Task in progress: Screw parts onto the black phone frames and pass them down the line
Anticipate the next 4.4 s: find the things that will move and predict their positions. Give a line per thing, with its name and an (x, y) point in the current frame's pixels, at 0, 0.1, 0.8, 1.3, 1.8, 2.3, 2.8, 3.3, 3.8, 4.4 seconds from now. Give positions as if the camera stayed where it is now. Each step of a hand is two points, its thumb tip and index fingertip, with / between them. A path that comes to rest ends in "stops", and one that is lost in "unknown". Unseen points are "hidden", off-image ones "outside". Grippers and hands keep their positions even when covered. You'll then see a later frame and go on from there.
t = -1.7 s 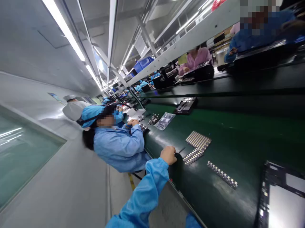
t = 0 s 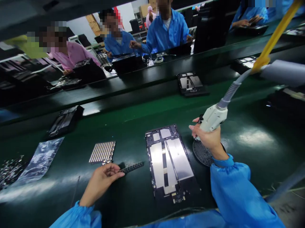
white electric screwdriver: (213, 118) (212, 117) (178, 121) (151, 124) (150, 127) (144, 133) (142, 136) (141, 137) (141, 136) (140, 125)
short strip of metal clips: (131, 167) (130, 166) (129, 167) (125, 172) (118, 167) (118, 167) (118, 167) (118, 167) (118, 167) (123, 163)
left hand: (125, 172)/(119, 170) (125, 172)/(121, 171) (131, 171)/(128, 167) (126, 175)/(124, 174) (126, 171)/(128, 172) (149, 162)/(149, 161) (148, 162)/(148, 164) (147, 162)/(147, 164) (146, 163)/(147, 163) (129, 154)/(133, 150)

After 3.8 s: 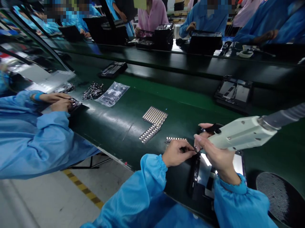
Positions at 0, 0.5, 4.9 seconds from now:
white electric screwdriver: (241, 134) (237, 121) hidden
short strip of metal clips: (176, 139) (176, 138) (172, 133)
black phone frame with silver panels: (234, 92) (234, 92) (187, 80)
left hand: (196, 153)/(195, 154) (179, 134)/(180, 131) (176, 91)/(182, 83)
right hand: (195, 135)/(200, 125) (200, 124)/(206, 117) unknown

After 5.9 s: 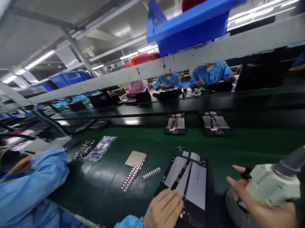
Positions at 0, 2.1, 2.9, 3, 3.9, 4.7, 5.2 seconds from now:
white electric screwdriver: (272, 185) hidden (186, 153) (185, 153) (213, 164) (303, 217) (281, 210)
black phone frame with silver panels: (187, 185) (199, 201) stops
left hand: (178, 210)/(184, 204) (169, 184)/(170, 184) (182, 178)/(179, 174) (182, 177)/(179, 172) (181, 175)/(178, 176) (183, 176)/(177, 180) (182, 175)/(176, 181)

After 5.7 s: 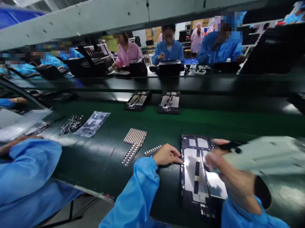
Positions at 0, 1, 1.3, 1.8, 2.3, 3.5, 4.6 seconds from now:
white electric screwdriver: (269, 158) (196, 134) (199, 137) (231, 151) (273, 168) (279, 144) (270, 141)
black phone frame with silver panels: (201, 175) (201, 175) (201, 175) (198, 150) (196, 101) stops
round black screw dish: (260, 192) (260, 192) (260, 192) hidden hidden (240, 163) (226, 157)
left hand: (186, 165)/(180, 159) (187, 167)/(184, 158) (188, 166)/(184, 156) (188, 175)/(193, 163) (185, 115)/(184, 112) (238, 184)/(235, 148) (232, 198)/(234, 167)
right hand: (200, 148)/(205, 154) (175, 138)/(180, 135) (178, 138)/(183, 136) unknown

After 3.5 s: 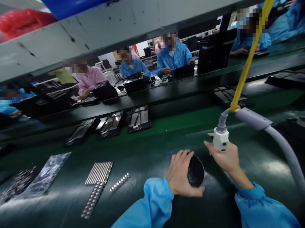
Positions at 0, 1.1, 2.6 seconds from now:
white electric screwdriver: (221, 139) (214, 137) hidden
round black screw dish: (193, 171) (184, 168) (188, 167)
left hand: (203, 192)/(194, 152) (198, 212)/(196, 173) (199, 198)/(189, 161)
right hand: (206, 142)/(210, 140) (199, 141)/(204, 143) unknown

